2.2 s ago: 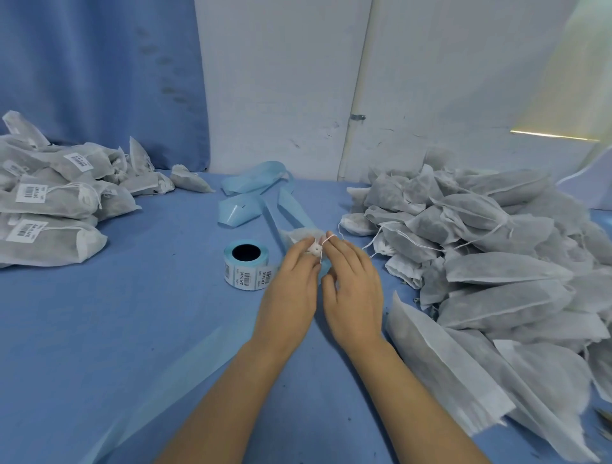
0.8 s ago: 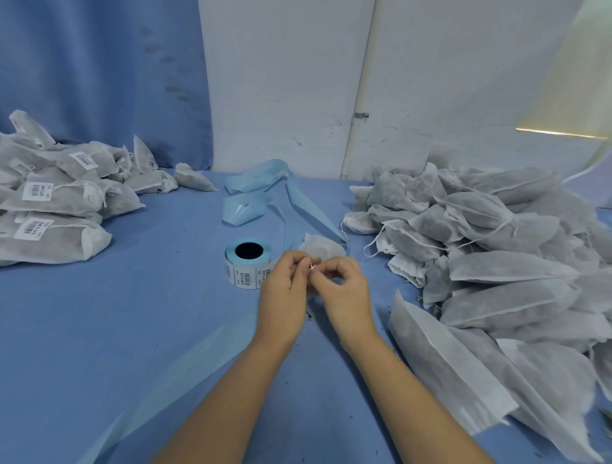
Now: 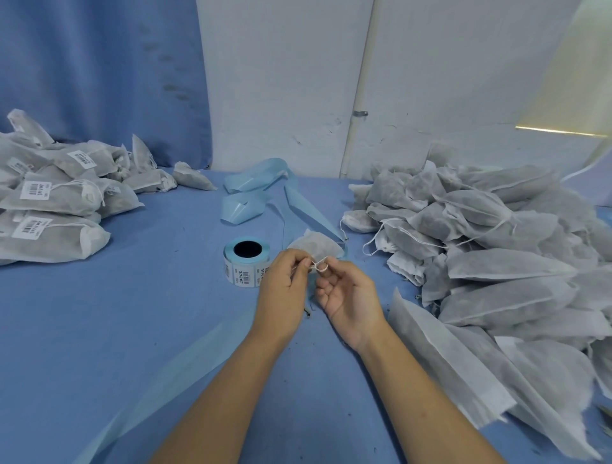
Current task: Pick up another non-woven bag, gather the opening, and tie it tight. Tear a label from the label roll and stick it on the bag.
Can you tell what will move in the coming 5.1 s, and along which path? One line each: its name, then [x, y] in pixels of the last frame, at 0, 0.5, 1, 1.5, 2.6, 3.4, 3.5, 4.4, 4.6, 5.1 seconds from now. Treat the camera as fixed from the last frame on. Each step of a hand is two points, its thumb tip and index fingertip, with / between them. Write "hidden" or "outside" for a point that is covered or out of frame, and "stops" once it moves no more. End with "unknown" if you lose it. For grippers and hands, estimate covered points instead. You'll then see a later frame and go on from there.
white non-woven drawstring bag: [315, 249] [314, 250] [313, 256] [295, 242] [287, 247] [246, 270] [247, 270] [256, 285] [256, 285] [273, 290]
blue roll of barcode labels: [248, 262] [248, 262] [248, 262] [248, 262] [248, 262] [248, 262] [248, 262] [248, 262] [240, 250] [246, 253]
left hand: [305, 258]/[316, 263] [302, 260]/[315, 262] [306, 278]/[304, 254] [265, 235]/[266, 222] [290, 238]/[279, 232] [244, 265]/[243, 256] [244, 265]/[243, 258] [249, 273]/[252, 258] [248, 274]/[249, 264] [266, 271]/[270, 284]
right hand: [323, 259]/[324, 263] [329, 261]/[330, 263] [346, 258]/[345, 258] [307, 264]/[311, 263] [304, 272]/[305, 272] [280, 270]/[278, 248] [281, 270]/[282, 250] [287, 267]/[291, 272] [304, 260]/[306, 267] [335, 259]/[328, 259]

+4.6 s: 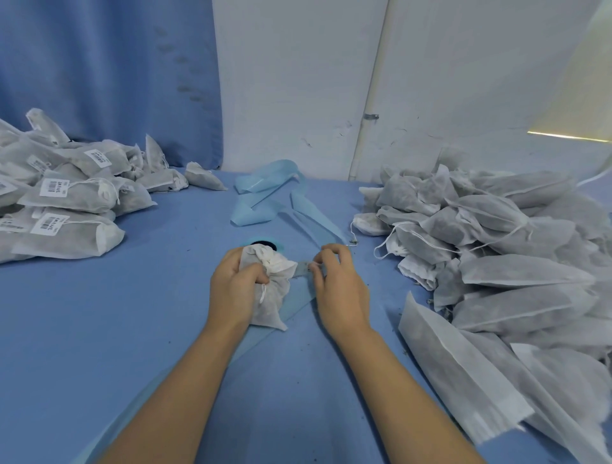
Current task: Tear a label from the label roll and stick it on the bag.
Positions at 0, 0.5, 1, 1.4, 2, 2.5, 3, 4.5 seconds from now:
white non-woven drawstring bag: [269, 286] [285, 291] [297, 294] [297, 298] [299, 300] [291, 265] [287, 261] [297, 257]
white barcode label: hidden [329, 265] [321, 263] [324, 260] [328, 255] [332, 250] [312, 278] [315, 269]
left hand: [260, 275]/[262, 265] [278, 272]/[282, 285] [293, 285]/[305, 285] [293, 298]/[307, 287] [295, 299]/[309, 291] [292, 264]/[286, 233] [292, 258]/[280, 228] [303, 245]/[293, 235]
right hand: [316, 262]/[318, 269] [347, 262]/[339, 262] [337, 266]/[325, 259] [321, 269]/[315, 254] [328, 258]/[324, 257] [342, 258]/[344, 246] [320, 273]/[316, 245] [295, 264]/[303, 260]

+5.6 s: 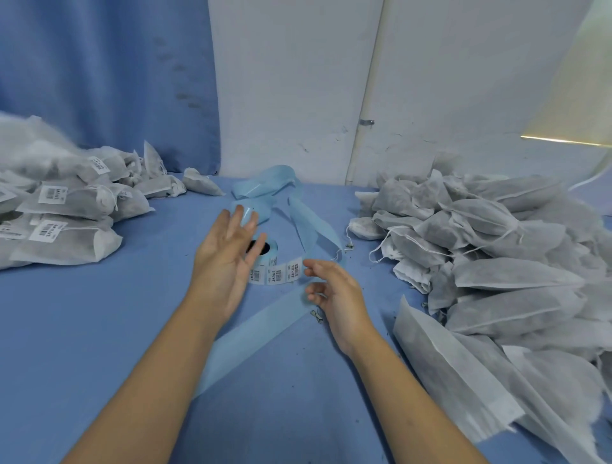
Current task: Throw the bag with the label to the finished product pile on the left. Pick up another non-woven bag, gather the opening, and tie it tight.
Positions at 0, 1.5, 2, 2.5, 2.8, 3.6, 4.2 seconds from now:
white non-woven drawstring bag: [456, 371] [405, 251] [322, 242] [337, 254] [339, 259] [323, 254] [350, 255]
left hand: [249, 222]/[234, 210] [390, 251]/[393, 247] [306, 239]/[310, 241] [301, 250]/[309, 238] [319, 251]/[320, 275] [300, 250]/[304, 248] [300, 266]/[309, 267]

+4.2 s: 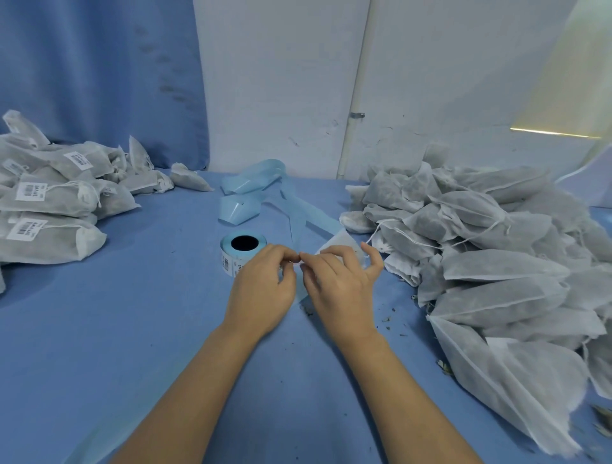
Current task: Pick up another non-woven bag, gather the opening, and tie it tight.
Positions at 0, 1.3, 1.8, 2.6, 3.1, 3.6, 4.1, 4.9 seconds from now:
white non-woven drawstring bag: [338, 249] [333, 241] [304, 235] [323, 241] [321, 239] [310, 241] [332, 248] [328, 259]
left hand: [289, 261]/[297, 262] [310, 271]/[318, 283] [306, 273]/[319, 261] [310, 276]/[335, 254] [318, 276]/[316, 279] [317, 288]/[316, 288] [319, 274]/[333, 261] [307, 264]/[313, 272]
right hand: [312, 258]/[306, 258] [324, 273]/[315, 257] [316, 262]/[312, 275] [316, 267]/[307, 264] [327, 261]/[317, 263] [334, 271]/[329, 274] [331, 264]/[323, 248] [311, 274]/[305, 273]

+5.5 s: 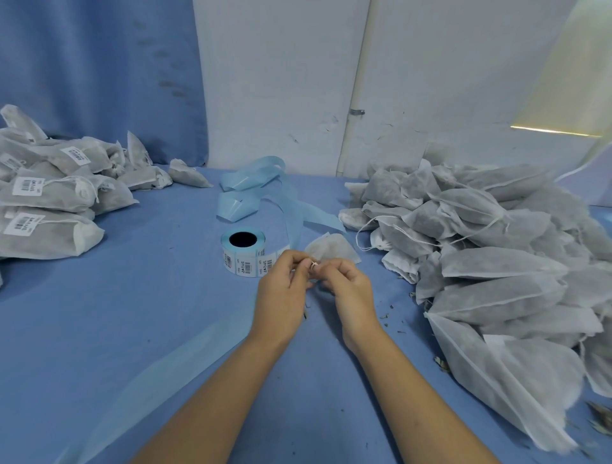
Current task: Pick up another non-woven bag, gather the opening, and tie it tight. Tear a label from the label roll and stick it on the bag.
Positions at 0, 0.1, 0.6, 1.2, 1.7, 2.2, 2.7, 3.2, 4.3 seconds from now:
white non-woven drawstring bag: [331, 251] [330, 250] [327, 249] [322, 248] [327, 257] [308, 232] [300, 247] [292, 247] [280, 252]
left hand: [306, 261]/[316, 263] [305, 259]/[315, 262] [302, 261]/[313, 264] [293, 276]/[312, 262] [315, 289]/[319, 250] [280, 237]/[289, 223] [270, 241]/[279, 207] [299, 243]/[258, 211] [283, 245]/[280, 235]
right hand: [311, 268]/[313, 273] [315, 269]/[311, 271] [325, 261]/[319, 269] [331, 261]/[331, 267] [343, 267]/[337, 267] [322, 261]/[325, 260] [312, 261]/[319, 263] [303, 263]/[317, 259] [302, 268]/[304, 267]

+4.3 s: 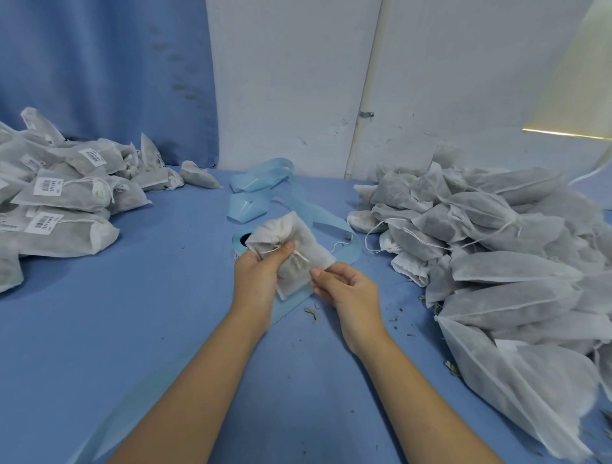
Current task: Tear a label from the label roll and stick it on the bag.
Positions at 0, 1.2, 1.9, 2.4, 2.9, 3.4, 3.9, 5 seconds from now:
white non-woven drawstring bag: [291, 254] [304, 287] [302, 288] [288, 262] [287, 266] [290, 267] [293, 262] [311, 246]
blue roll of barcode labels: [243, 246] [270, 252] [260, 248] stops
white barcode label: hidden [337, 258] [342, 253] [345, 249] [310, 292] [303, 294] [301, 284] [318, 264]
left hand: [293, 246]/[291, 236] [311, 285]/[315, 270] [309, 288]/[313, 276] [295, 255]/[288, 234] [299, 261]/[294, 233] [304, 258]/[299, 230] [294, 243]/[302, 240] [310, 256]/[315, 269]
right hand: [312, 269]/[314, 268] [346, 261]/[364, 248] [336, 259]/[330, 253] [353, 260]/[348, 250] [325, 285]/[331, 228] [303, 284]/[313, 231] [283, 282]/[333, 227] [332, 253]/[324, 260]

